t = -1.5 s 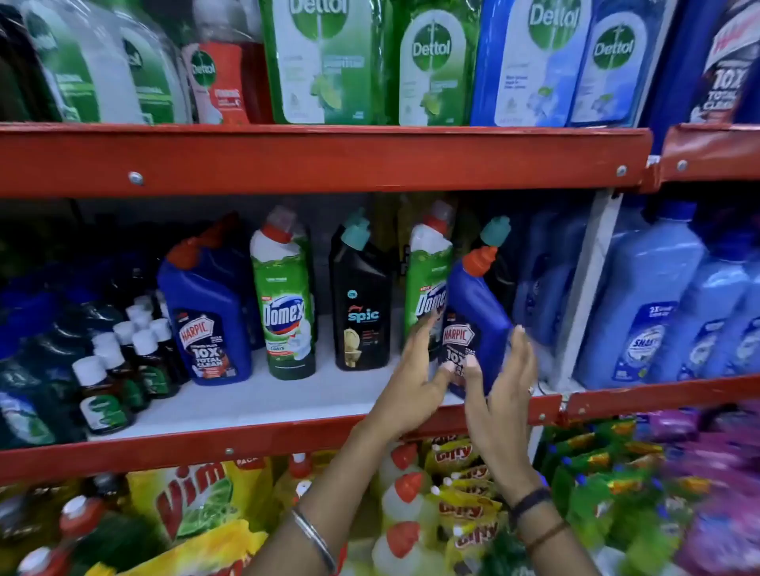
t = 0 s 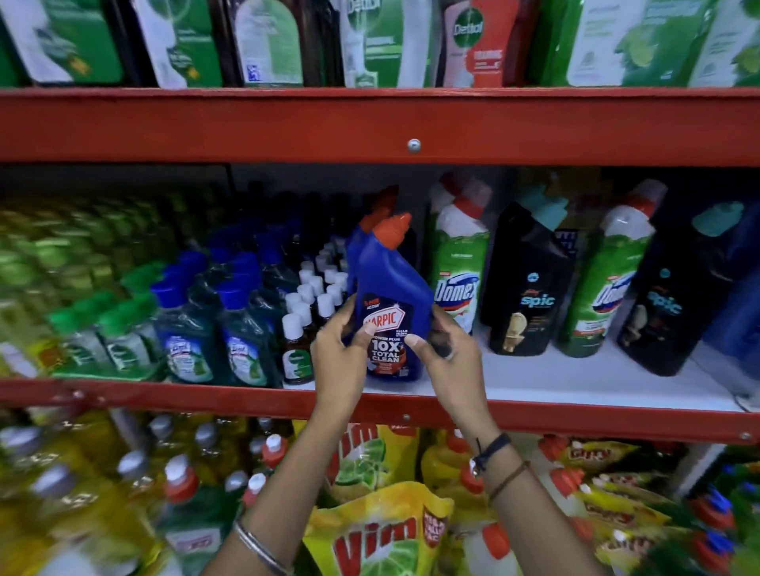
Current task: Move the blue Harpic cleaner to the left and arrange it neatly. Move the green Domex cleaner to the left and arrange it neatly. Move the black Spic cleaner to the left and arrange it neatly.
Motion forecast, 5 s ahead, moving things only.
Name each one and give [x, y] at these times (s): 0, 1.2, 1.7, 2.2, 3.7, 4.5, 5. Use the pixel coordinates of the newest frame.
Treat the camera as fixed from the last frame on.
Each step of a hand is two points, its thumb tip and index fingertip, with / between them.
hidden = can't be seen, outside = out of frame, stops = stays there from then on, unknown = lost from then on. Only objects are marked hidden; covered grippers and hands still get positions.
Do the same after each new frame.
green Domex cleaner bottle: [608, 276] [608, 276] [617, 277] [616, 282] [465, 294] stops
black Spic cleaner bottle: [679, 297] [679, 297] [679, 297] [679, 297] [679, 297] [674, 296] [620, 296]
left hand: [368, 325]/[360, 295] [596, 329]/[596, 310] [596, 330]/[585, 286] [591, 327]/[573, 279] [575, 347]/[568, 305] [633, 313]/[632, 293] [605, 324]/[587, 292]
right hand: [407, 335]/[418, 302] [641, 322]/[640, 308] [623, 318]/[625, 296] [623, 319]/[638, 296] [637, 332]/[650, 312] [671, 327]/[695, 306] [634, 333]/[648, 302]

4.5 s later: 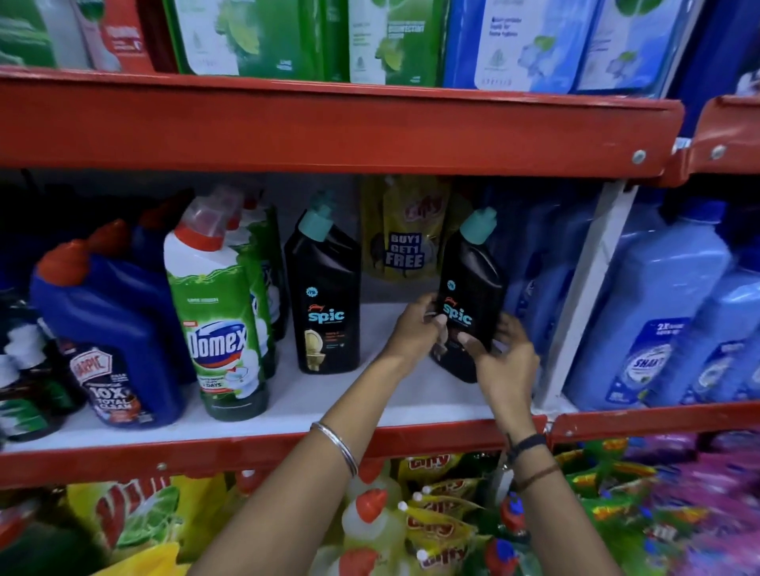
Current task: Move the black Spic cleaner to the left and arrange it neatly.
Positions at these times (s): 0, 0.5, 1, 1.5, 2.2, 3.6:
black Spic cleaner bottle: [469, 302] [386, 310] [322, 323] [314, 328] stops
left hand: [437, 321]/[442, 299] [367, 341]/[354, 307] [297, 354]/[278, 318] [285, 353]/[269, 308] [232, 378]/[243, 340] outside/[19, 334]
right hand: [461, 335]/[485, 311] [402, 347]/[418, 314] [335, 361]/[351, 325] [375, 348]/[356, 331] [371, 376]/[360, 340] [89, 414]/[138, 353]

